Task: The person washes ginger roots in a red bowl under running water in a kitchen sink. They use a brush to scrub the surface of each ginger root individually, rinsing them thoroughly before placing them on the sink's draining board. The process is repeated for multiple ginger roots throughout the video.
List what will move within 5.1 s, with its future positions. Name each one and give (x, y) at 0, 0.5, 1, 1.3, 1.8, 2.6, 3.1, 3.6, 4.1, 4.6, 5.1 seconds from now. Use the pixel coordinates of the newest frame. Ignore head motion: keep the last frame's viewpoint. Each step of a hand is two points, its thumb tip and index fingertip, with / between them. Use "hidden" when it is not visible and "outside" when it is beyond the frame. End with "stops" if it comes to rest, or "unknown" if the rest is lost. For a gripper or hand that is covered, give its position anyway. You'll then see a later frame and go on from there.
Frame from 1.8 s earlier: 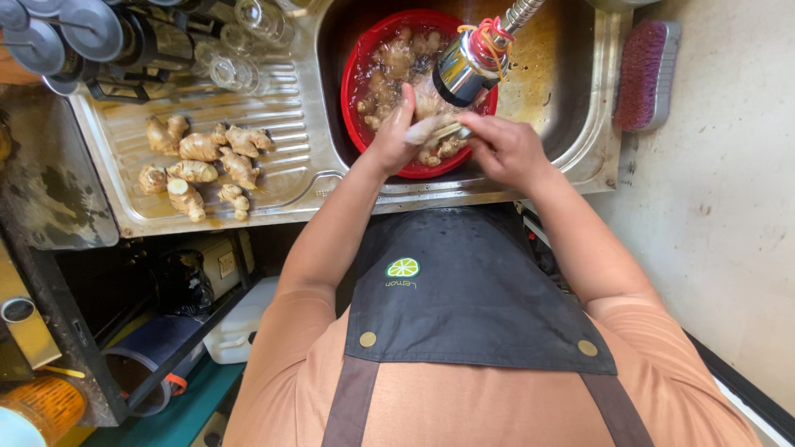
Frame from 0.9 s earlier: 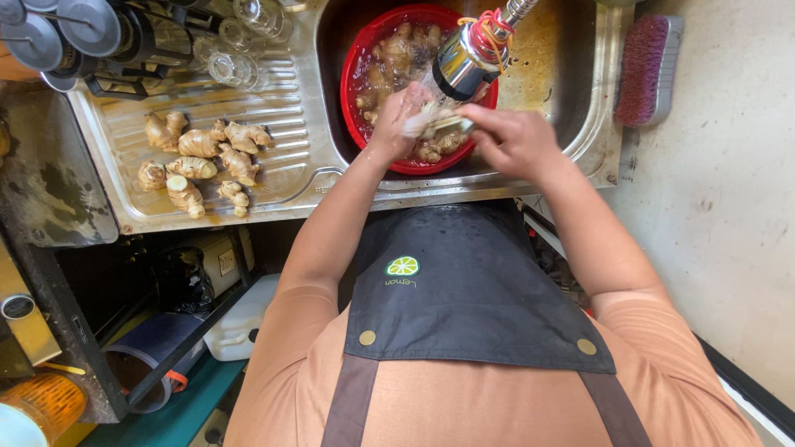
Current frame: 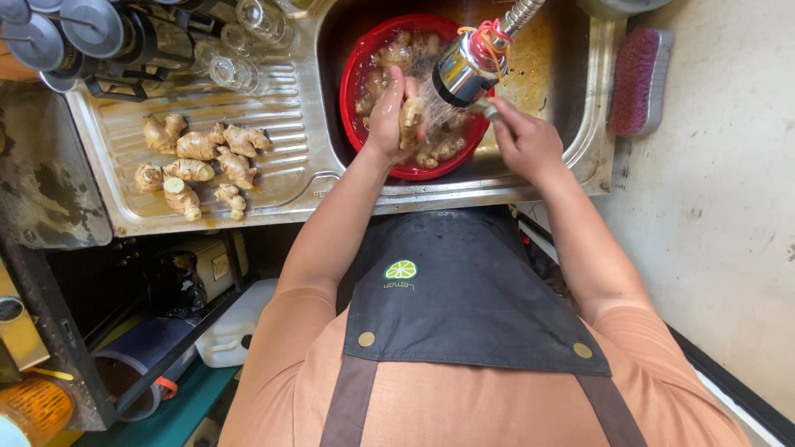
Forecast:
white-handled scrub brush: (486, 108) (478, 118) (448, 129) (447, 133) (490, 123) (474, 125) (445, 125) (448, 113) (447, 129) (438, 118) (442, 115)
small slender ginger root: (411, 118) (416, 116) (307, 162) (195, 186) (207, 192) stops
large knobby ginger root: hidden hidden hidden hidden (403, 136) (411, 92) (420, 95) (414, 76) (422, 89) (409, 86) (408, 78)
left hand: (395, 70)/(419, 97) (398, 78)/(425, 113) (334, 156)/(316, 149) (228, 178)/(193, 166) (403, 154)/(402, 125) (385, 77)/(414, 65) (408, 82)/(422, 59) (427, 66)/(416, 40) (442, 91)/(424, 56) (407, 75)/(412, 69) (402, 68)/(411, 53)
right hand: (491, 125)/(486, 100) (483, 132)/(476, 109) (464, 143)/(454, 121) (465, 147)/(453, 126) (495, 138)/(499, 127) (479, 137)/(482, 99) (450, 145)/(444, 107) (456, 130)/(449, 114) (456, 144)/(443, 110) (449, 138)/(440, 100) (452, 137)/(442, 102)

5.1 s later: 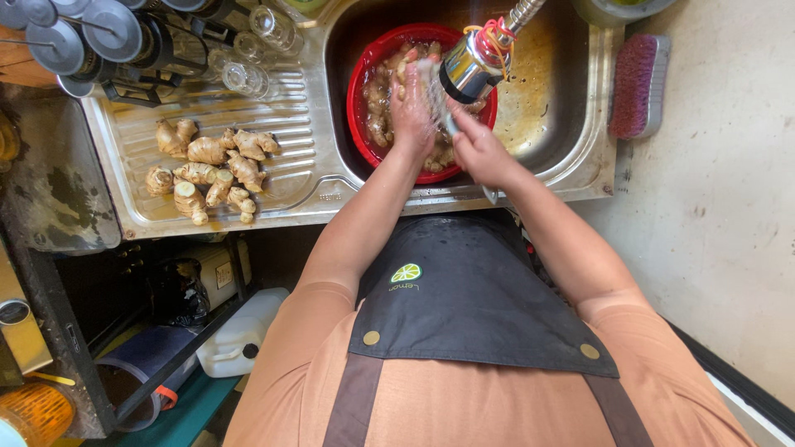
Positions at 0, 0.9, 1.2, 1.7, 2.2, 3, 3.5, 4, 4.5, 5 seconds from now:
white-handled scrub brush: (445, 114) (481, 108) (454, 121) (482, 106) (463, 121) (459, 120) (447, 129) (467, 127) (495, 110) (478, 119)
large knobby ginger root: (411, 79) (402, 97) (418, 104) (418, 110) (418, 108) (411, 105) (428, 99) (427, 103) (413, 95) (419, 100)
left hand: (405, 69)/(414, 56) (384, 77)/(406, 81) (402, 90)/(417, 83) (403, 94)/(416, 85) (407, 102)/(421, 96) (396, 89)/(413, 78) (409, 83)/(417, 73) (409, 83)/(415, 73) (396, 72)/(404, 61) (402, 78)/(410, 71)
right hand: (455, 136)/(445, 102) (488, 128)/(483, 101) (471, 138)/(461, 119) (484, 121)/(479, 103) (477, 133)/(472, 112) (475, 137)/(468, 113) (469, 140)/(463, 118) (485, 136)/(476, 118) (501, 126)/(493, 104) (476, 136)/(470, 111)

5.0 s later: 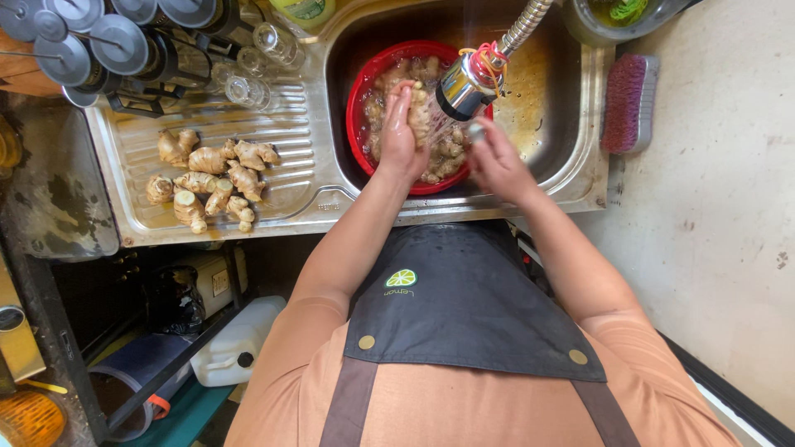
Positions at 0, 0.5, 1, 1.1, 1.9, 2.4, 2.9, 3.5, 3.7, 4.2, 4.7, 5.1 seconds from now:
white-handled scrub brush: (476, 132) (449, 139) (442, 148) (450, 133) (453, 128) (437, 151) (459, 131) (461, 130) (437, 147) (444, 141) (449, 132) (451, 124)
large knobby ginger root: (419, 112) (419, 99) (414, 101) (423, 107) (422, 97) (409, 81) (422, 94) (442, 124) (405, 90) (421, 104) (417, 108) (422, 111)
left hand: (402, 90)/(410, 84) (414, 103)/(420, 85) (408, 94)/(410, 76) (419, 99)/(418, 79) (415, 85)/(422, 65) (405, 74)/(413, 56) (423, 88)/(424, 67) (442, 107)/(432, 81) (414, 90)/(410, 69) (419, 99)/(423, 79) (422, 102)/(422, 82) (420, 101)/(429, 81)
right hand: (474, 148)/(468, 124) (452, 159)/(448, 124) (449, 161)/(443, 125) (455, 150)/(450, 115) (454, 144)/(449, 119) (448, 167)/(446, 127) (458, 147)/(454, 115) (459, 138)/(449, 128) (448, 160)/(442, 126) (451, 158)/(442, 124) (452, 144)/(442, 124) (455, 140)/(447, 109)

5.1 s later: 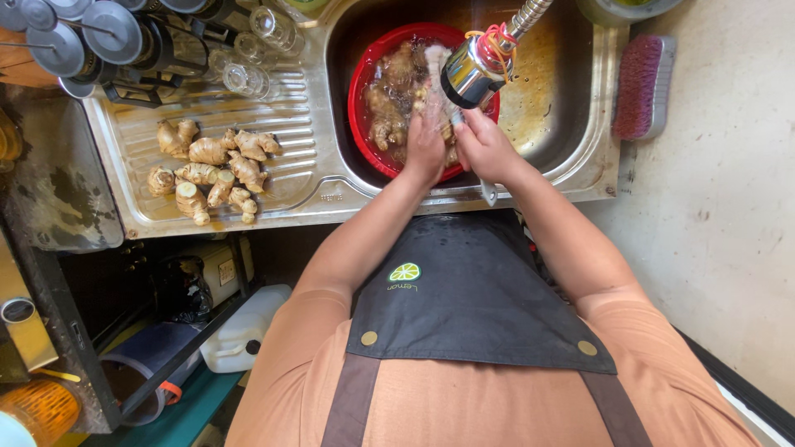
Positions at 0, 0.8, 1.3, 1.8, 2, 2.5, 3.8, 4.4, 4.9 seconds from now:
white-handled scrub brush: (453, 115) (488, 109) (506, 106) (491, 125) (457, 138) (466, 124) (484, 122) (467, 123) (504, 113)
large knobby ginger root: (424, 102) (413, 114) (412, 116) (416, 117) (427, 111) (413, 104) (406, 106) (447, 132) (420, 131)
left hand: (422, 92)/(431, 70) (401, 85)/(418, 84) (404, 92)/(418, 104) (406, 86)/(426, 100) (412, 86)/(433, 96) (392, 82)/(415, 76) (418, 103)/(411, 87) (461, 141)/(447, 104) (429, 130)/(436, 127)
right hand: (458, 132)/(450, 100) (486, 124)/(489, 107) (513, 115)/(512, 107) (502, 131)/(499, 127) (467, 149)/(470, 160) (477, 130)/(481, 132) (478, 136)/(476, 142) (472, 135)/(471, 141) (508, 129)/(511, 133)

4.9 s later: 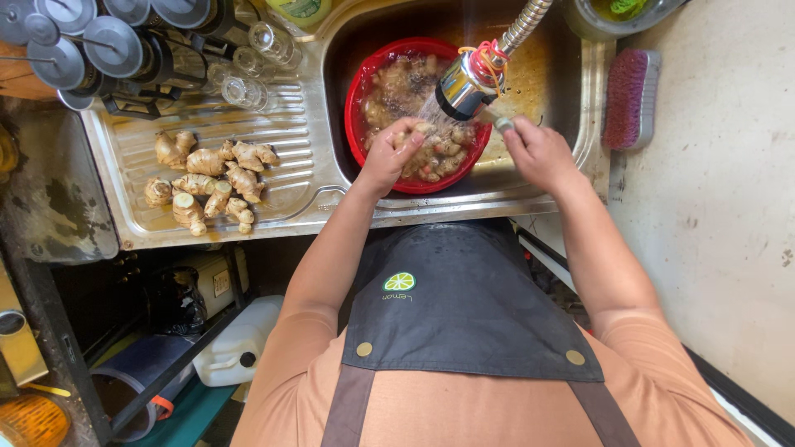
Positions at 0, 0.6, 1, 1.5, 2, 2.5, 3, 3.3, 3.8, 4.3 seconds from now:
white-handled scrub brush: (496, 119) (450, 143) (451, 136) (441, 145) (466, 133) (452, 125) (462, 43) (443, 111) (482, 119) (490, 122)
large knobby ginger root: (412, 137) (418, 150) (415, 134) (408, 127) (389, 109) (434, 134) (437, 134) (416, 129) (408, 118) (230, 174)
left hand: (422, 136)/(429, 133) (413, 122)/(423, 125) (433, 137)/(420, 109) (424, 125)/(418, 99) (397, 104)/(404, 86) (434, 121)/(440, 104) (418, 115)/(435, 105) (401, 109)/(421, 104) (414, 122)/(414, 106) (250, 162)/(237, 146)
right hand: (499, 135)/(502, 138) (462, 153)/(468, 154) (462, 149)/(466, 151) (446, 164)/(450, 174) (472, 148)/(478, 158) (437, 143)/(438, 124) (447, 102)/(442, 99) (454, 122)/(459, 129) (482, 133)/(482, 147) (488, 132)/(483, 145)

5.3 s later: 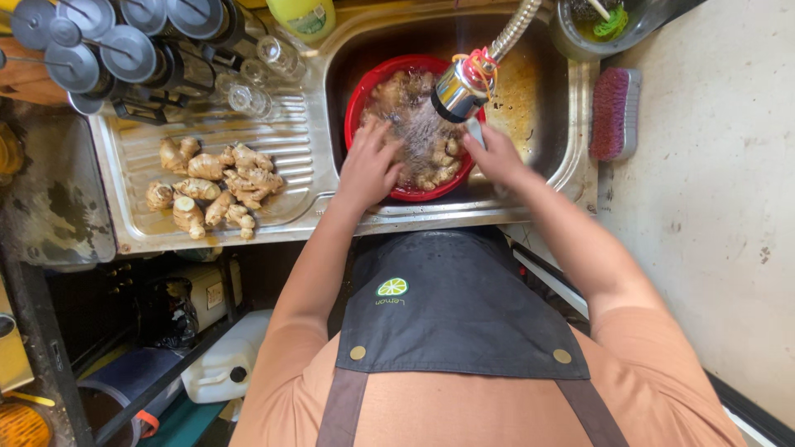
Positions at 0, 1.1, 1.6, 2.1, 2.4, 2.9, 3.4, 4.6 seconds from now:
white-handled scrub brush: (475, 130) (447, 127) (444, 131) (458, 136) (458, 144) (421, 164) (425, 168) (437, 153)
stubby rounded ginger root: hidden hidden (388, 156) (383, 134) (392, 132) (400, 125) (395, 105) (406, 121)
left hand: (396, 166)/(395, 142) (400, 155)/(396, 136) (381, 170)/(379, 157) (391, 138)/(381, 116) (374, 107)/(389, 100) (386, 112)/(401, 105) (402, 105)/(399, 93) (408, 108)/(412, 99)
right hand: (465, 135)/(469, 135) (444, 141)/(456, 125) (443, 143)/(456, 137) (447, 140)/(445, 129) (458, 150)/(450, 120) (431, 180)/(424, 141) (437, 178)/(428, 141) (442, 167)/(433, 134)

